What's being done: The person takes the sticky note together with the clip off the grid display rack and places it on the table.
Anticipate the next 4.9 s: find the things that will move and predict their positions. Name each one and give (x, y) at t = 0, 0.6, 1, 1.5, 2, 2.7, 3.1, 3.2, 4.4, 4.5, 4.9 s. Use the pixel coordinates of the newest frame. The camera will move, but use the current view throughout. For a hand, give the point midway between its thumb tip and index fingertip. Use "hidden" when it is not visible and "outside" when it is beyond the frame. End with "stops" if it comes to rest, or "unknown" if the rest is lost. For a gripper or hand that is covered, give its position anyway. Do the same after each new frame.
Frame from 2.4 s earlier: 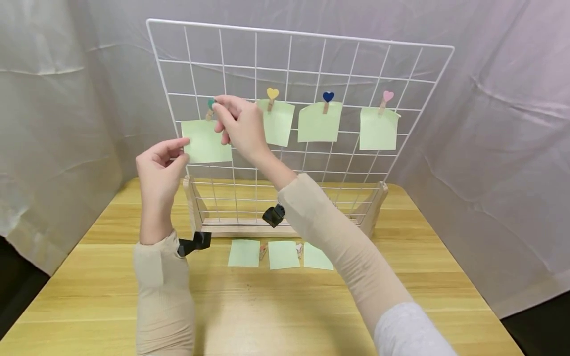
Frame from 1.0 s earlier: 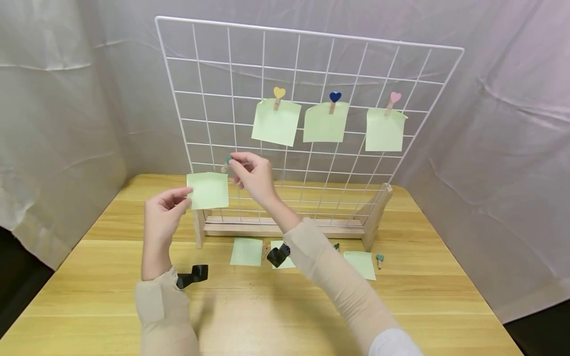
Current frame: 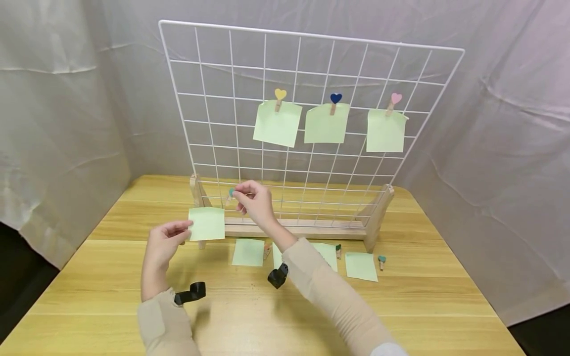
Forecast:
light green sticky note: (207, 223) (202, 237) (204, 248) (202, 253) (201, 258) (205, 260) (207, 258) (207, 258) (212, 262) stops
teal heart clip: (231, 196) (230, 209) (230, 220) (228, 238) (230, 250) (228, 254) stops
left hand: (192, 227) (189, 239) (192, 250) (192, 255) (192, 261) (193, 263) (194, 263) (194, 262) (201, 242) (204, 239) (211, 229)
right hand: (236, 192) (233, 206) (233, 217) (231, 233) (232, 243) (231, 247) (231, 248) (231, 249) (235, 242) (236, 240) (239, 229)

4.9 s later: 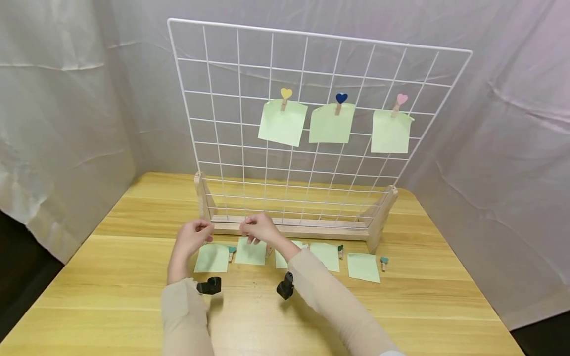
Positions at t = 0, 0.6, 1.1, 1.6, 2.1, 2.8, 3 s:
left hand: (215, 227) (227, 214) (238, 200) (245, 186) (248, 169) (251, 146) (253, 142)
right hand: (242, 228) (253, 213) (263, 201) (268, 187) (276, 173) (285, 144) (287, 133)

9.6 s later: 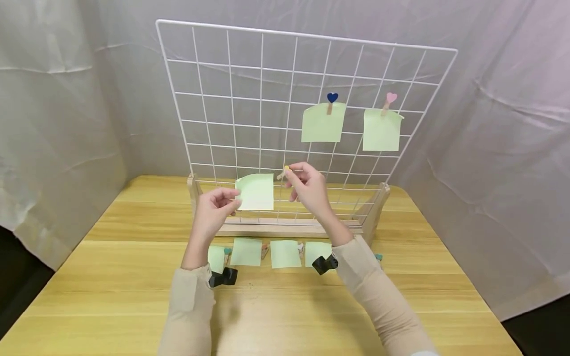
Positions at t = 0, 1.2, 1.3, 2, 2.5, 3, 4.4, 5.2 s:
light green sticky note: (255, 192) (247, 234) (246, 236) (244, 248) (246, 258) (243, 270) (243, 284) (245, 286)
yellow heart clip: (284, 172) (279, 211) (278, 214) (273, 234) (272, 247) (268, 266) (268, 280) (269, 281)
left hand: (242, 197) (234, 233) (234, 235) (230, 249) (235, 256) (233, 266) (229, 285) (231, 275)
right hand: (288, 171) (283, 207) (282, 210) (278, 229) (276, 243) (272, 261) (272, 274) (275, 269)

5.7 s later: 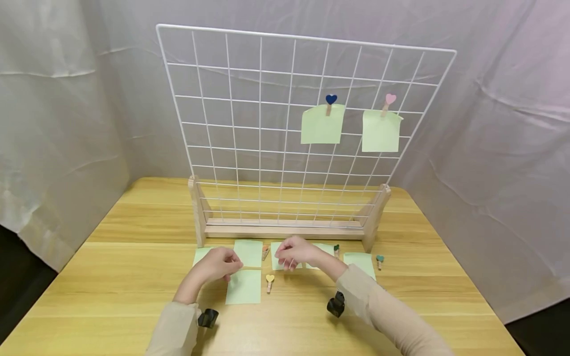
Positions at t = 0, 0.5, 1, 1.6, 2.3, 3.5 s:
left hand: (243, 265) (252, 256) (262, 245) (274, 226) (287, 198) (302, 148)
right hand: (278, 257) (280, 244) (287, 230) (300, 206) (317, 181) (327, 131)

